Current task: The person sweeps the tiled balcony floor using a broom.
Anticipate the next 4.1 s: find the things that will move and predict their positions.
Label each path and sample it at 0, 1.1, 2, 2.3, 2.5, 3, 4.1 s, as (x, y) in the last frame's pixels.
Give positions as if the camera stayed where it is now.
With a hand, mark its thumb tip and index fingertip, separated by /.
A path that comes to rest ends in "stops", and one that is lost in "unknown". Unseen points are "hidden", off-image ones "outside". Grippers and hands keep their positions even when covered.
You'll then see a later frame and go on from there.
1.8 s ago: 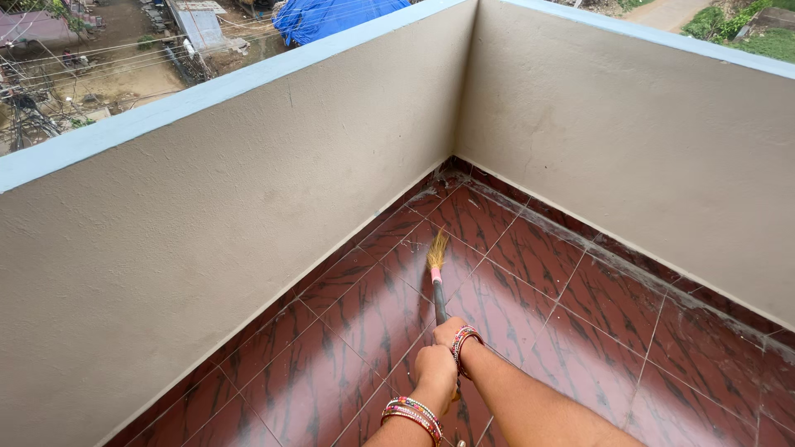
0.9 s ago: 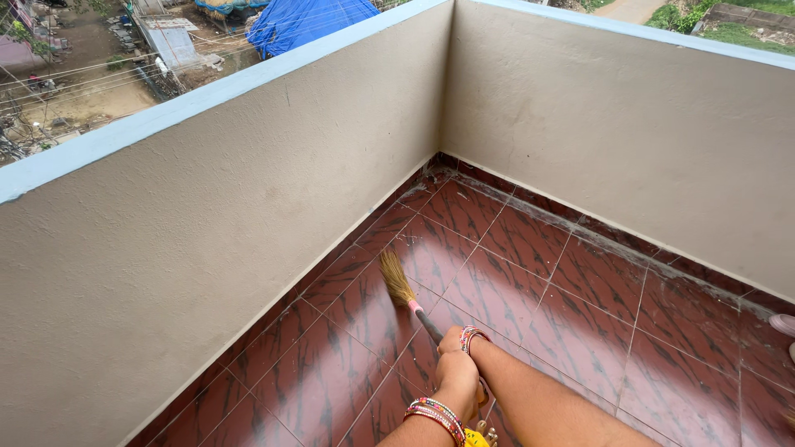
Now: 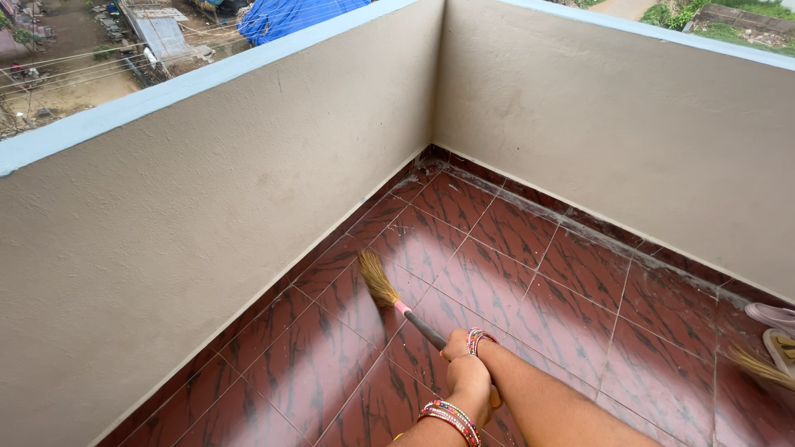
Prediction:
grass broom with grey and pink handle: (402, 308) (411, 319) (424, 321) (436, 309) (430, 279) (425, 304) (431, 308)
left hand: (465, 362)/(484, 372) (485, 374)/(508, 384) (498, 382)/(522, 397) (497, 365)/(520, 379) (490, 345)/(509, 356) (490, 343)/(505, 356) (487, 364)/(501, 373)
right hand: (441, 355)/(450, 353) (458, 372)/(461, 371) (473, 377)/(475, 373) (470, 359)/(476, 357) (462, 337)/(470, 337) (464, 349)/(469, 347) (467, 360)/(469, 358)

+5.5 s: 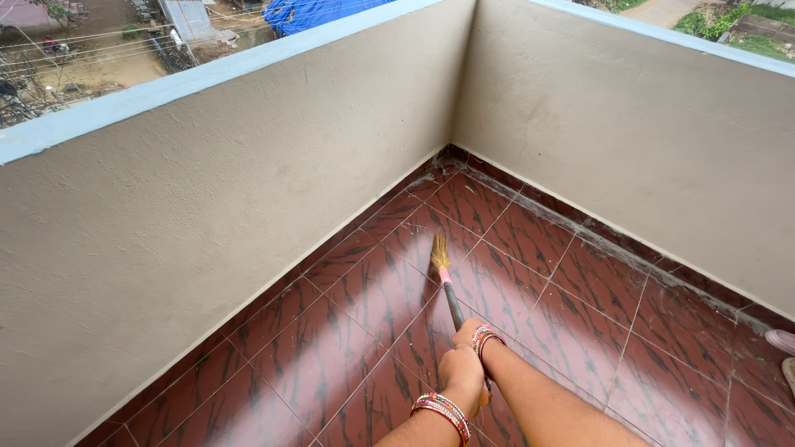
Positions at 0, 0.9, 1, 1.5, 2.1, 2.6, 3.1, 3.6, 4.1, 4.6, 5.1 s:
grass broom with grey and pink handle: (445, 276) (429, 268) (433, 258) (410, 237) (430, 251) (413, 246) (434, 261) (410, 255) (440, 273) (430, 254) (439, 259)
left hand: (459, 347)/(478, 365) (449, 319)/(464, 329) (443, 316)/(458, 327) (436, 305)/(450, 319) (442, 313)/(456, 322) (443, 319)/(456, 331) (456, 320)/(466, 330) (457, 325)/(471, 337) (479, 332)/(492, 339) (477, 310)/(489, 318) (481, 306)/(493, 315)
right hand: (458, 339)/(462, 340) (442, 324)/(446, 325) (441, 318)/(445, 320) (428, 304)/(434, 305) (437, 309)/(444, 313) (434, 314)/(439, 314) (446, 317)/(454, 319) (439, 320)/(446, 321) (462, 331)/(470, 331) (459, 305)/(462, 306) (466, 311)/(472, 312)

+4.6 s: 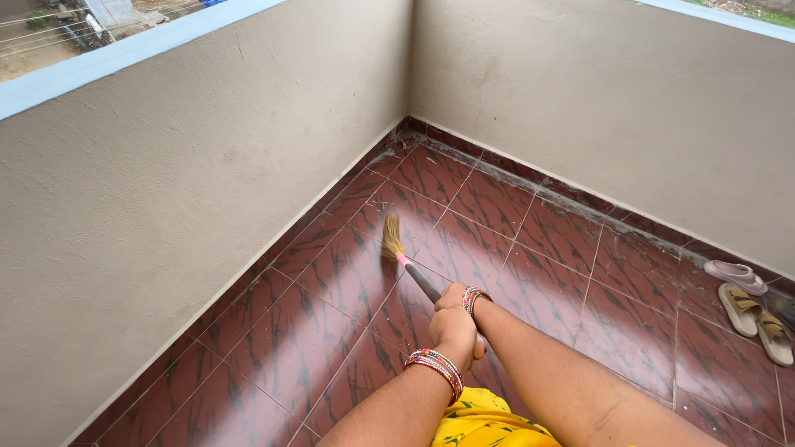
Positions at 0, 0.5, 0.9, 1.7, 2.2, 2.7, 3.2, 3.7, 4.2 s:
grass broom with grey and pink handle: (404, 261) (414, 265) (401, 260) (394, 260) (387, 282) (394, 262) (383, 277) (404, 276) (399, 253)
left hand: (458, 317)/(471, 322) (462, 312)/(475, 319) (453, 323)/(465, 330) (441, 327)/(455, 334) (433, 338)/(448, 348) (435, 331)/(448, 339) (432, 335)/(444, 347) (450, 334)/(460, 343) (450, 324)/(461, 333)
right hand: (438, 309)/(441, 309) (446, 314)/(452, 313) (434, 313)/(441, 313) (423, 321)/(431, 323) (415, 337)/(422, 335) (420, 323)/(429, 324) (415, 331)/(421, 331) (432, 330)/(439, 329) (431, 317)/(438, 319)

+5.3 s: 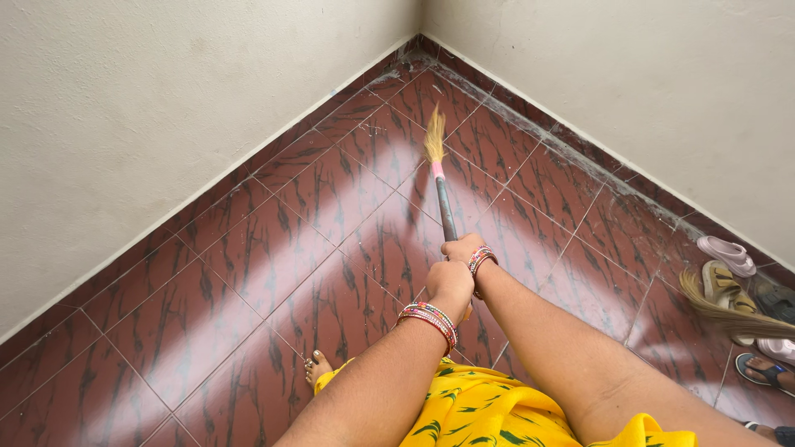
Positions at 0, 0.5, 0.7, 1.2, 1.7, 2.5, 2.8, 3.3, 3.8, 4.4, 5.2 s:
grass broom with grey and pink handle: (437, 170) (439, 217) (413, 202) (336, 168) (324, 179) (290, 222) (289, 259) (245, 268) (260, 289) (204, 295) (227, 315)
left hand: (448, 263)/(460, 273) (457, 274)/(465, 279) (447, 271)/(453, 275) (379, 254)/(390, 256) (367, 251)/(375, 250) (327, 277)/(335, 276) (341, 309)/(350, 308) (310, 320)/(332, 322) (312, 331)/(332, 331) (286, 339)/(319, 342) (307, 349)/(323, 348)
right hand: (445, 251)/(448, 258) (451, 271)/(450, 272) (432, 260)/(439, 263) (367, 237)/(371, 241) (353, 239)/(362, 239) (317, 266)/(322, 268) (327, 301)/(336, 297) (304, 312)/(309, 311) (309, 324)/(317, 320) (285, 332)/(290, 326) (292, 345)/(298, 335)

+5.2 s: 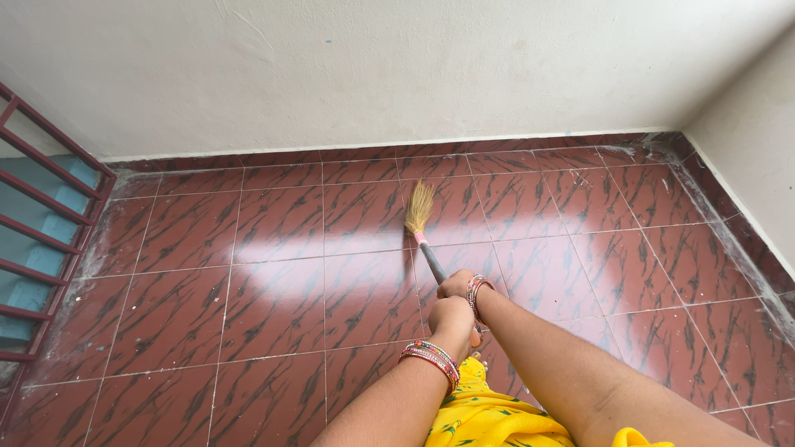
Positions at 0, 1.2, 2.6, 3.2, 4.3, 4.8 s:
grass broom with grey and pink handle: (421, 240) (373, 240) (341, 227) (323, 213) (317, 216) (325, 233)
left hand: (458, 305)/(467, 315) (433, 297)/(442, 299) (400, 271)/(411, 274) (393, 263)/(409, 267) (384, 261)/(401, 262) (351, 271)/(365, 273)
right hand: (439, 296)/(445, 295) (412, 295)/(415, 292) (381, 274)/(385, 269) (374, 267)/(377, 262) (365, 264)/(370, 263) (340, 271)/(346, 276)

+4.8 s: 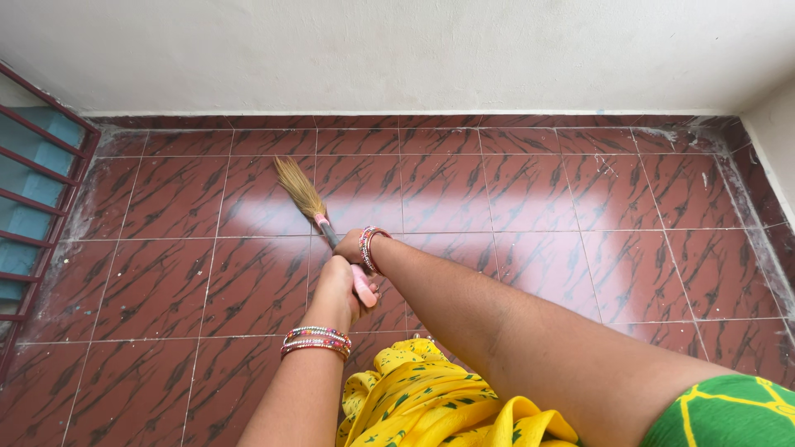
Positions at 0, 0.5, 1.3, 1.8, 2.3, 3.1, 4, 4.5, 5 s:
grass broom with grey and pink handle: (320, 221) (312, 233) (302, 232) (254, 248) (287, 230) (266, 221) (276, 240) (300, 229) (240, 253)
left hand: (348, 265)/(363, 268) (331, 284)/(341, 284) (340, 283)/(348, 281) (331, 279)/(339, 273) (349, 272)/(357, 265) (347, 261)/(353, 256) (345, 284)/(356, 285) (352, 280)/(360, 276) (323, 287)/(339, 285)
right hand: (338, 261)/(345, 265) (319, 279)/(327, 277) (319, 279)/(326, 279) (304, 287)/(310, 287) (326, 271)/(330, 271) (317, 265)/(322, 263) (322, 281)/(325, 282) (332, 271)/(339, 266) (302, 290)/(306, 285)

